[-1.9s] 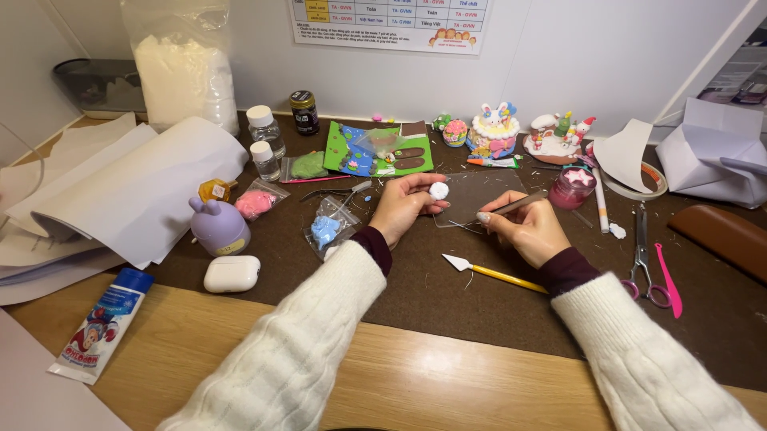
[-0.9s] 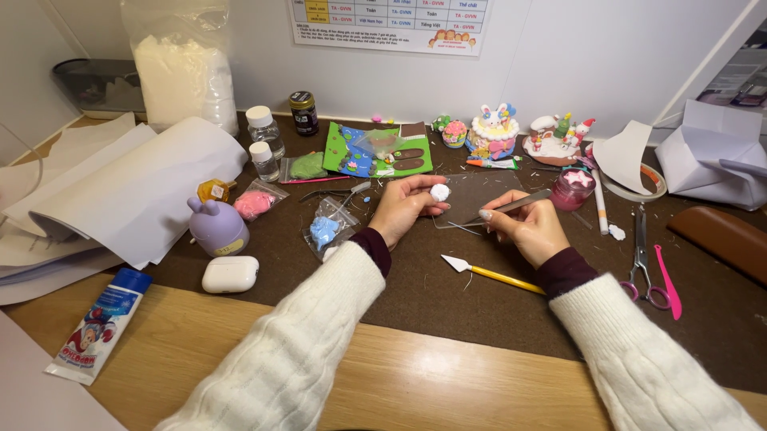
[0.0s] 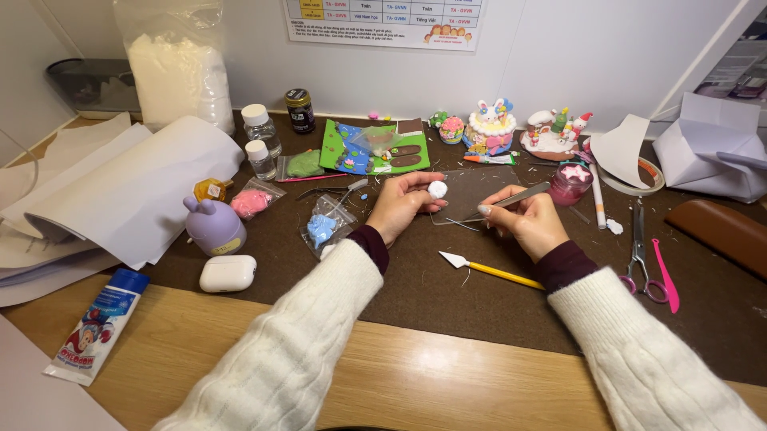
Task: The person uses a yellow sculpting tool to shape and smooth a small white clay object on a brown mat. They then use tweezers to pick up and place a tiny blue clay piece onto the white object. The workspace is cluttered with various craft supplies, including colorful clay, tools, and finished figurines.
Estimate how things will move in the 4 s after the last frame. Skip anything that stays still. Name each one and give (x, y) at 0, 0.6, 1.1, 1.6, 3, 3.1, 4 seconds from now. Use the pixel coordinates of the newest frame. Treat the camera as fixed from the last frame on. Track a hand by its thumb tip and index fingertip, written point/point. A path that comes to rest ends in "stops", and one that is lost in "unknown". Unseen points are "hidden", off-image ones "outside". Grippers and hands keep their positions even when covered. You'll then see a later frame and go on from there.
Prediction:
metal tweezers: (511, 201) (508, 201) (501, 196) stops
thin blue clay strip: (460, 225) (461, 224) (448, 211) (443, 217) stops
left hand: (433, 198)/(442, 177) (433, 200)/(442, 177) (436, 201)/(443, 179) (439, 200)/(445, 181) (437, 205)/(449, 182) (438, 206)/(450, 182) (449, 203)/(449, 183)
right hand: (482, 213)/(483, 206) (480, 211)/(481, 205) (474, 194)/(477, 191) stops

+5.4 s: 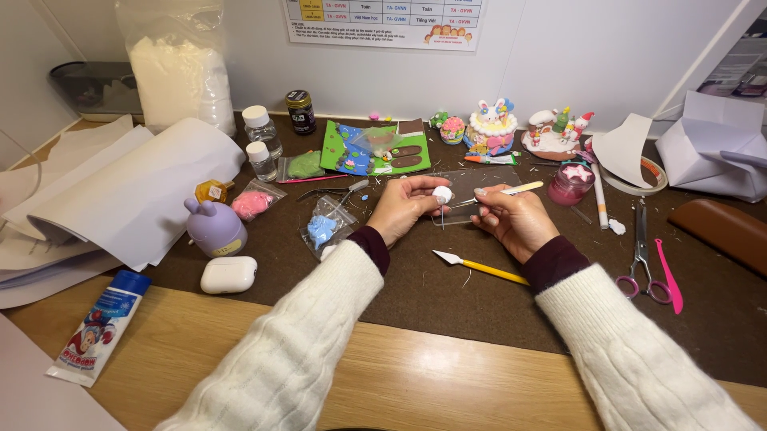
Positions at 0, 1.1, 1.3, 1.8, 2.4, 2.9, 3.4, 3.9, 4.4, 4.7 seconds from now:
metal tweezers: (496, 195) (470, 201) (469, 202) (466, 197) (466, 201) (468, 201) (467, 201) (471, 202) stops
thin blue clay strip: (442, 215) (437, 204) (438, 203) (440, 200) hidden hidden hidden hidden hidden hidden
left hand: (445, 203)/(448, 183) (441, 190)/(442, 175) (441, 190)/(442, 175) (440, 187)/(442, 172) (436, 188)/(443, 177) stops
right hand: (476, 194)/(477, 195) (438, 215)/(442, 212) (436, 214)/(439, 211) (435, 210)/(435, 210) (437, 217)/(438, 219) (438, 216)/(439, 219) (437, 216)/(440, 219) (442, 217)/(443, 219) (443, 214)/(446, 215) (444, 212)/(448, 214)

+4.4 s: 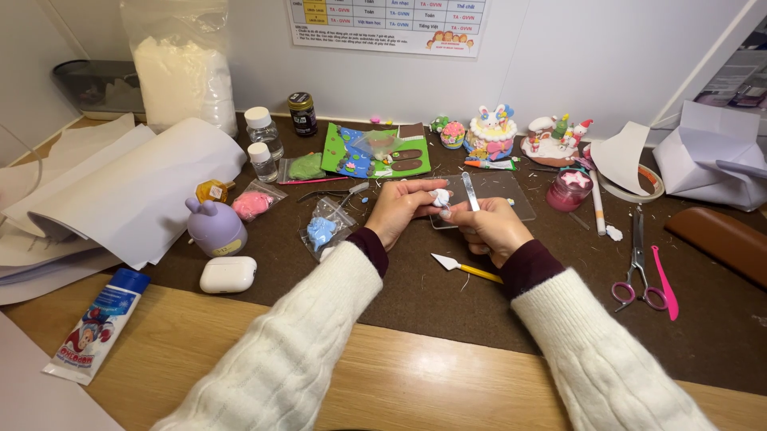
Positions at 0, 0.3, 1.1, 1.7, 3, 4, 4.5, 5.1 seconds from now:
small white clay disc with blue swirl: (440, 198) (441, 197) (447, 206) (454, 217) hidden (438, 199) stops
metal tweezers: (473, 204) (474, 203) (498, 195) (499, 196) (551, 229) hidden hidden hidden
yellow sculpting tool with white tips: (484, 274) (484, 274) (484, 274) (484, 274) (484, 274) (522, 226) stops
left hand: (436, 195)/(444, 181) (438, 196)/(445, 181) (446, 216)/(454, 191) (455, 207)/(461, 183) (457, 217)/(451, 190) (442, 210)/(439, 191) stops
right hand: (443, 217)/(446, 219) (444, 216)/(448, 217) (467, 208)/(467, 209) (470, 212)/(470, 213) (556, 240)/(553, 237) (532, 235)/(536, 231) stops

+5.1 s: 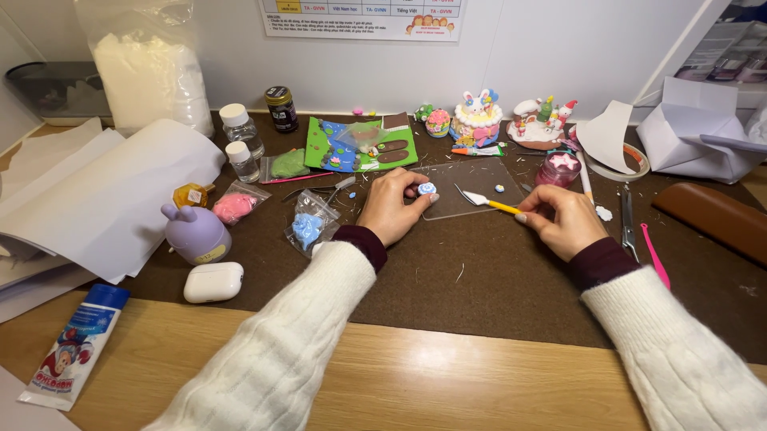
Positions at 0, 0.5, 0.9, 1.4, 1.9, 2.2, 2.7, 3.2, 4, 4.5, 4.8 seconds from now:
yellow sculpting tool with white tips: (513, 211) (512, 208) (505, 217) (507, 219) (505, 216) (510, 217) (511, 216) (511, 214) (496, 208) (502, 199) (496, 201)
right hand: (524, 217)/(524, 210) (521, 215)/(522, 208) (514, 225)/(515, 220) (516, 227)/(518, 222) (514, 225)/(515, 219) (520, 226)/(520, 221) (522, 223)/(521, 217) (519, 223)/(518, 215) (507, 215)/(502, 208) (512, 207)/(507, 200) (507, 208)/(504, 202)

